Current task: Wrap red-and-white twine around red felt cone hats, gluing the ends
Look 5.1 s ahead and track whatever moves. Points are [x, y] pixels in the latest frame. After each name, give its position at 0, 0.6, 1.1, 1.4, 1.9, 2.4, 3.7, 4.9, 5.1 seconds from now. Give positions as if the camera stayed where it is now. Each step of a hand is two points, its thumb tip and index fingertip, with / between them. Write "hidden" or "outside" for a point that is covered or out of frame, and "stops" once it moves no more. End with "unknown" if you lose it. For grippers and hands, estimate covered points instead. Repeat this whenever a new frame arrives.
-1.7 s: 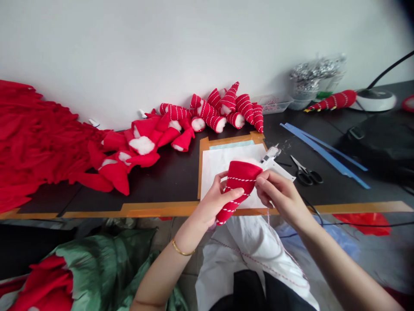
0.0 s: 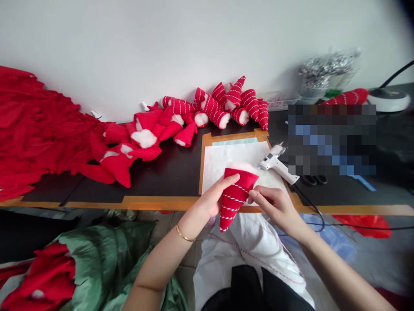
red felt cone hat: [234, 195] [242, 194] [238, 204] [241, 202] [237, 198] [253, 178] [243, 200] [243, 204] [239, 203]
red-and-white twine: [270, 230] [275, 232] [283, 232] [282, 232] [282, 231] [282, 232] [284, 233] [284, 231] [279, 229]
left hand: [238, 176]/[246, 179] [238, 177]/[238, 175] [245, 197]/[252, 191] [247, 189]/[250, 188] [229, 179]/[250, 188] [227, 176]/[240, 180] [242, 178]/[246, 175] [246, 179]/[244, 179] [240, 180]/[237, 183]
right hand: [250, 191]/[252, 206] [249, 190]/[255, 191] [253, 190]/[256, 190] [250, 188]/[253, 189] [253, 188]/[254, 183] [272, 168]/[273, 174] [250, 182]/[251, 187] [243, 178]/[242, 181] [249, 176]/[247, 178]

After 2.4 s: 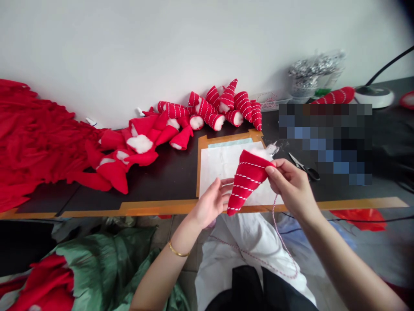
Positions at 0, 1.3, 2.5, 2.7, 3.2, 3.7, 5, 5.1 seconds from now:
red felt cone hat: [248, 178] [239, 200] [239, 204] [235, 203] [235, 203] [234, 204] [237, 206] [238, 208]
left hand: [222, 178]/[235, 181] [237, 179]/[241, 176] [241, 180]/[239, 180] [236, 181]/[233, 184] [235, 183]/[231, 181] [234, 182]/[235, 177] [240, 186]/[239, 184] [242, 189]/[240, 185]
right hand: [265, 167]/[266, 173] [244, 182]/[247, 188] [239, 178]/[238, 182] [244, 177]/[243, 179] [249, 183]/[245, 184] [242, 183]/[242, 187] [243, 194]/[237, 193] [243, 193]/[237, 192]

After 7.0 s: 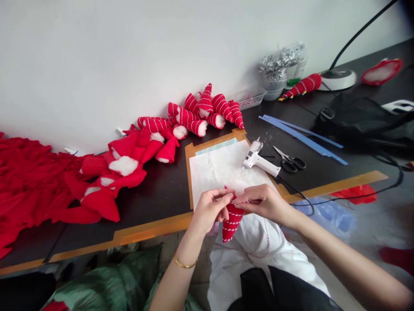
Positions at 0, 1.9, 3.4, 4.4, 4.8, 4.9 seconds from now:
red-and-white twine: [268, 238] [264, 224] [262, 227] stops
black-handled scissors: [289, 161] [278, 197] [284, 165] [277, 150] stops
left hand: [234, 194]/[236, 193] [235, 196]/[229, 194] stops
right hand: [235, 205]/[230, 208] [284, 194]/[275, 206] [272, 166]/[276, 168] [237, 194]/[238, 198] [259, 168]/[258, 158] [263, 166]/[262, 157]

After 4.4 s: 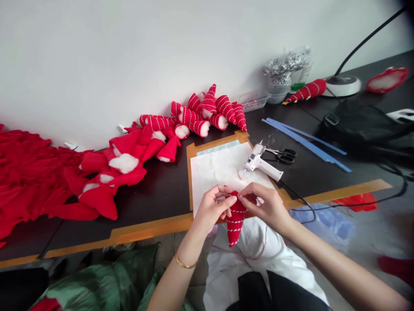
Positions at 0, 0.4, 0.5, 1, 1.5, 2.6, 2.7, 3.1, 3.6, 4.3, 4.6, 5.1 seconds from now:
red felt cone hat: [235, 217] [236, 214] [236, 215] [236, 214] [235, 215] [235, 215] [235, 215] [234, 215] [234, 215] [232, 212] [246, 208] [245, 208]
white hot glue gun: [259, 162] [259, 162] [259, 160] [281, 202] [279, 210] [280, 213] [279, 212] [275, 210] [272, 207] [285, 206] [272, 212] [268, 209]
left hand: [237, 198]/[232, 195] [235, 198]/[229, 196] [235, 198]/[229, 196] [235, 197]/[230, 195] [235, 198]/[230, 196] [235, 196]/[230, 193] [234, 195]/[230, 193] [234, 195]/[230, 193] [234, 195]/[230, 194] [228, 187]/[225, 194] [233, 185]/[231, 192] [233, 187]/[229, 192]
right hand: [239, 197]/[240, 202] [261, 171]/[261, 161] [265, 169]/[264, 160] [270, 211]/[279, 226] [267, 221]/[289, 242] [266, 221]/[278, 237] [265, 220]/[276, 235] [263, 220]/[273, 236] [261, 215]/[270, 232] [267, 212]/[269, 223] [259, 218]/[265, 224] [258, 214]/[260, 222]

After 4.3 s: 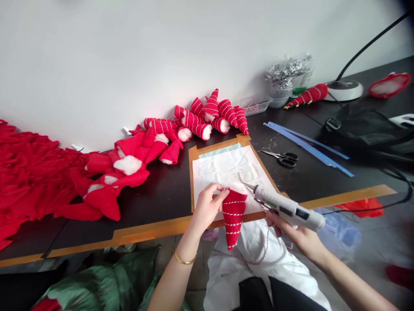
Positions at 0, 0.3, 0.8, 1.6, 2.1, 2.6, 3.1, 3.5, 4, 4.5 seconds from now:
red felt cone hat: [234, 215] [247, 210] [246, 211] [247, 211] [250, 211] [249, 212] [250, 213] [249, 213] [248, 212] [243, 215]
white hot glue gun: [286, 210] [273, 215] [270, 212] [271, 214] [261, 180] [260, 180] stops
left hand: [230, 190]/[226, 196] [235, 188]/[233, 195] [235, 190]/[230, 195] [234, 191]/[229, 195] [236, 193]/[232, 195] [235, 194]/[232, 190] [235, 198]/[238, 195] [237, 191]/[232, 187] [238, 192]/[237, 191] [239, 195]/[236, 195]
right hand: [268, 215]/[271, 226] [261, 222]/[267, 228] [259, 217]/[262, 225] [262, 220]/[261, 223] [247, 187]/[249, 185] [243, 188]/[248, 187] stops

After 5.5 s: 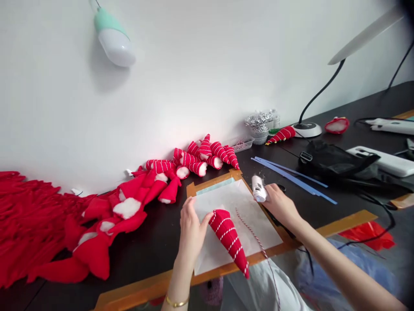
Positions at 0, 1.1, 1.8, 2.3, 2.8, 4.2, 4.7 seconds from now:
red felt cone hat: [228, 238] [233, 231] [233, 231] [233, 231] [231, 227] [237, 220] [230, 230]
left hand: [210, 212]/[199, 201] [221, 264]/[212, 232] [208, 243]/[203, 247] [268, 262]/[296, 257] [230, 237]/[243, 233] [210, 221]/[211, 202] [220, 226]/[219, 235]
right hand: [257, 199]/[261, 198] [236, 237]/[232, 242] [287, 234]/[291, 261] [340, 267]/[331, 266] [317, 262]/[305, 257] [242, 205]/[235, 205] [238, 216]/[229, 212]

